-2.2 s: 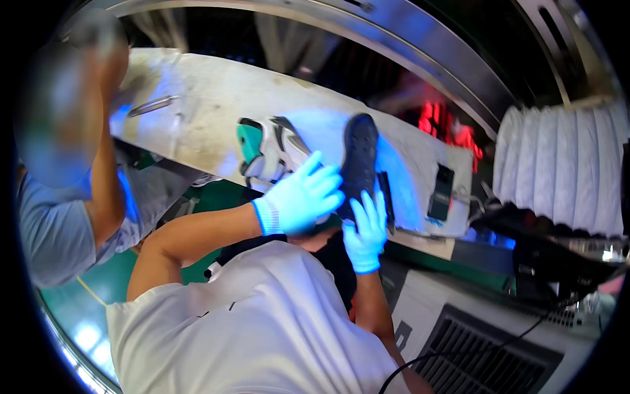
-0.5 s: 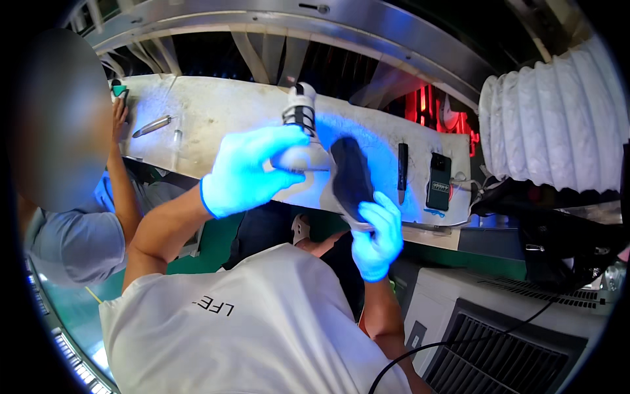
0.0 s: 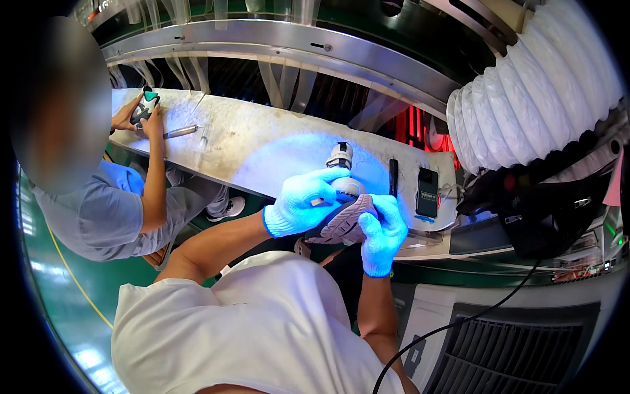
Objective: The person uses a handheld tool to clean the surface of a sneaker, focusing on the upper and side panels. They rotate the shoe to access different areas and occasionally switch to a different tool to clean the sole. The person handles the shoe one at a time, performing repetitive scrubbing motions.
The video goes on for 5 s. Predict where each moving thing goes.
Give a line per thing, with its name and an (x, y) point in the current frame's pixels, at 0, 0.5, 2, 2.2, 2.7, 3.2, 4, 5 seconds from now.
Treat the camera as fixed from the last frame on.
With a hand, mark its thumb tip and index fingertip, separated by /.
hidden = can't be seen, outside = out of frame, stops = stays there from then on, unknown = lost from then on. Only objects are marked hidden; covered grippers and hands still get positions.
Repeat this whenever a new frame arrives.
white sneaker upper with teal collar: (342, 172) (333, 184) (329, 180) (333, 176) (338, 169) (328, 166) (322, 165) (309, 162)
dark shoe sole with pale tread: (341, 223) (327, 225) (321, 215) (328, 215) (330, 197) (317, 188) (313, 188) (302, 183)
left hand: (341, 203)/(341, 190) (332, 229)/(319, 218) (314, 214)/(326, 202) (321, 203)/(330, 192) (318, 203)/(330, 179) (315, 196)/(318, 170) (308, 181)/(308, 161) (295, 181)/(296, 153)
right hand: (360, 215)/(368, 196) (332, 228)/(349, 217) (303, 225)/(338, 200) (306, 214)/(351, 187) (311, 197)/(347, 179) (291, 191)/(329, 178) (295, 199)/(328, 181) (285, 196)/(322, 171)

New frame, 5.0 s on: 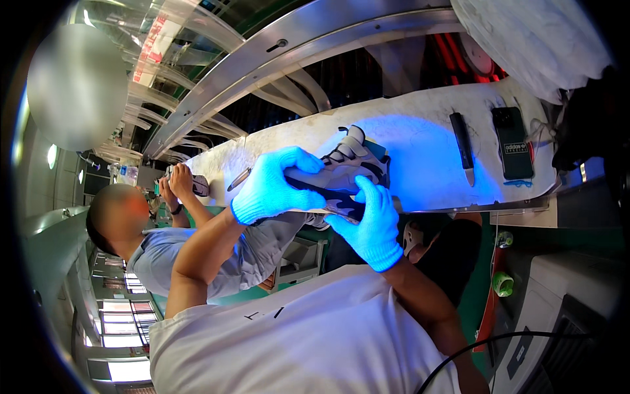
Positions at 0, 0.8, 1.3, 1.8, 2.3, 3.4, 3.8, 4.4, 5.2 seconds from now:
white sneaker upper with teal collar: (348, 165) (350, 160) (337, 183) (336, 191) (322, 194) (329, 190) (343, 178) (375, 173) (328, 212)
dark shoe sole with pale tread: (337, 200) (335, 192) (330, 213) (330, 222) (316, 223) (318, 223) (334, 203) (395, 199) (320, 245)
left hand: (321, 205)/(315, 172) (326, 186)/(318, 163) (310, 223)/(315, 179) (310, 235)/(315, 194) (288, 206)/(294, 190) (329, 211)/(316, 195) (314, 216)/(314, 179) (362, 244)/(356, 218) (335, 277)/(318, 248)
right hand: (330, 216)/(357, 176) (324, 202)/(346, 161) (321, 227)/(347, 185) (331, 234)/(353, 197) (326, 234)/(340, 191) (323, 228)/(329, 184) (351, 232)/(389, 182) (386, 225)/(396, 196) (304, 255)/(334, 201)

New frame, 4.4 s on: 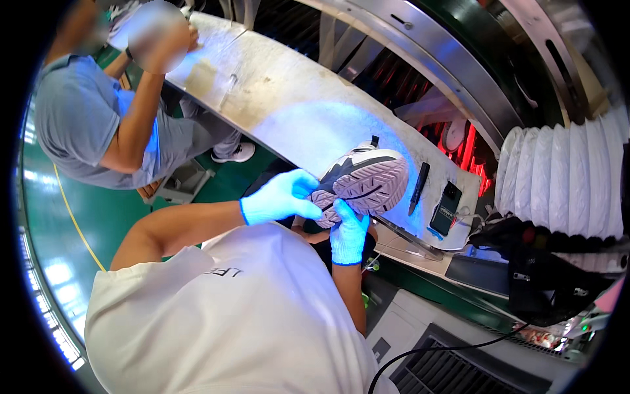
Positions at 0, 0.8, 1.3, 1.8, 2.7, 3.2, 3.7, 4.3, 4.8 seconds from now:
white sneaker upper with teal collar: (358, 160) (334, 170) (321, 162) (338, 172) (340, 181) (330, 169) (330, 175) (344, 161) (347, 164)
dark shoe sole with pale tread: (360, 189) (313, 195) (302, 199) (338, 227) (342, 238) (333, 221) (315, 202) (354, 207) (333, 188)
left hand: (321, 210)/(318, 183) (308, 232)/(296, 194) (297, 217)/(293, 195) (330, 222)/(335, 204) (346, 253)/(345, 220) (340, 238)/(344, 205) (317, 229)/(313, 197) (349, 212)/(359, 189) (310, 191)/(323, 168)
right hand: (333, 204)/(351, 185) (315, 200)/(364, 169) (297, 211)/(333, 169) (326, 240)/(364, 206) (324, 261)/(363, 225) (318, 241)/(337, 200) (315, 205)/(322, 183) (356, 226)/(378, 199) (346, 213)/(365, 189)

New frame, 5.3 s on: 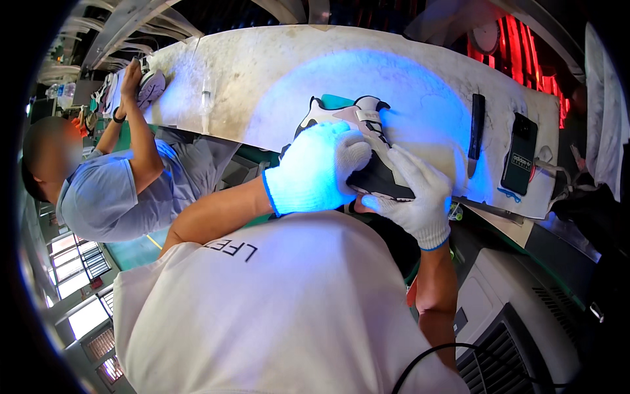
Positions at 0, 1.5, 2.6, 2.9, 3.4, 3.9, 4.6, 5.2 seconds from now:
white sneaker upper with teal collar: (356, 130) (393, 111) (375, 116) (387, 149) (389, 136) (413, 154) (436, 202) (392, 218)
dark shoe sole with pale tread: (362, 179) (434, 135) (442, 142) (436, 165) (445, 164) (455, 175) (467, 214) (436, 245)
left hand: (360, 189)/(357, 161) (340, 152)/(380, 84) (362, 164)/(382, 91) (369, 188)/(390, 110) (362, 181)/(384, 103) (389, 186)/(419, 113) (398, 212)/(417, 165) (387, 265)/(408, 236)
right hand: (366, 197)/(394, 150) (444, 103)/(426, 94) (478, 206)/(465, 85) (443, 253)/(490, 100) (429, 231)/(464, 109) (428, 239)/(462, 113) (486, 246)/(510, 155) (452, 299)/(498, 216)

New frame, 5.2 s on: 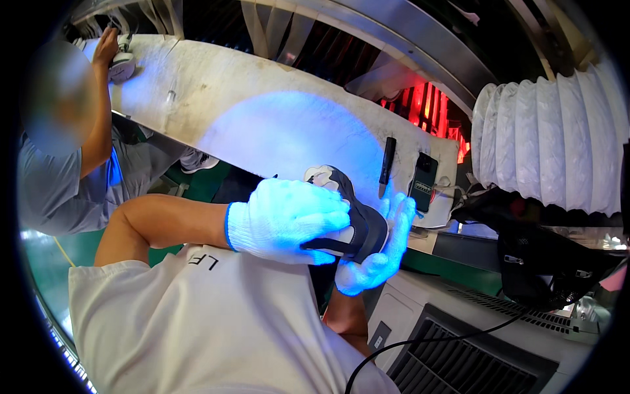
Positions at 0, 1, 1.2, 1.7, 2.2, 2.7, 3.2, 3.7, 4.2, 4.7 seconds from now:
white sneaker upper with teal collar: (333, 209) (274, 158) (269, 158) (261, 147) (266, 156) (262, 156) (261, 155) (259, 152) (252, 156) (249, 156)
dark shoe sole with pale tread: (366, 227) (272, 194) (266, 191) (257, 182) (257, 197) (259, 192) (255, 193) (253, 193) (256, 196) (258, 197)
black-handled hand tool: (387, 165) (387, 165) (363, 161) (329, 162) (333, 184) (346, 184) (338, 171) (331, 172) (330, 175) (313, 178)
left hand: (327, 252)/(347, 217) (248, 218)/(261, 125) (242, 216)/(255, 130) (242, 213)/(250, 124) (254, 223)/(271, 137) (252, 216)/(254, 145) (244, 221)/(246, 127) (256, 213)/(244, 127) (241, 204)/(240, 134) (243, 196)/(236, 120)
right hand: (386, 262)/(408, 208) (371, 149)/(399, 143) (355, 150)/(364, 148) (351, 115)/(332, 127) (366, 140)/(341, 153) (370, 147)/(345, 160) (350, 139)/(329, 155) (356, 150)/(330, 159) (349, 147)/(326, 162) (321, 141)/(306, 154)

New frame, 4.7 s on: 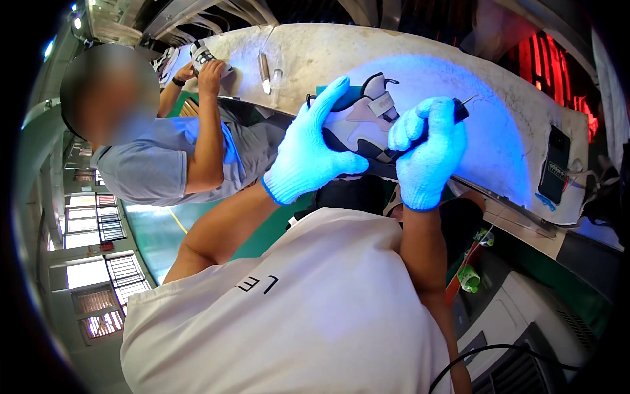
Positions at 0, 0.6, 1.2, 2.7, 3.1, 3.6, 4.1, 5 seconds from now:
white sneaker upper with teal collar: (362, 120) (405, 121) (403, 103) (434, 121) (429, 120) (418, 123) (422, 123) (424, 125)
dark shoe sole with pale tread: (374, 165) (402, 156) (433, 144) (433, 161) (434, 160) (429, 163) (434, 165) (427, 167)
black-handled hand tool: (427, 131) (488, 158) (520, 177) (492, 142) (494, 136) (464, 110) (493, 141) (509, 171)
left hand: (357, 164)/(344, 83) (400, 166)/(374, 79) (432, 147)/(449, 115) (417, 162)/(454, 96) (430, 158)/(453, 92) (427, 167)/(451, 102) (435, 175)/(452, 97) (427, 180)/(445, 112)
right hand: (439, 96)/(424, 113) (413, 175)/(448, 136) (524, 144)/(517, 147) (537, 116)/(505, 119) (539, 124)/(502, 119) (504, 74)/(473, 93) (544, 131)/(510, 129) (488, 160)/(507, 132)

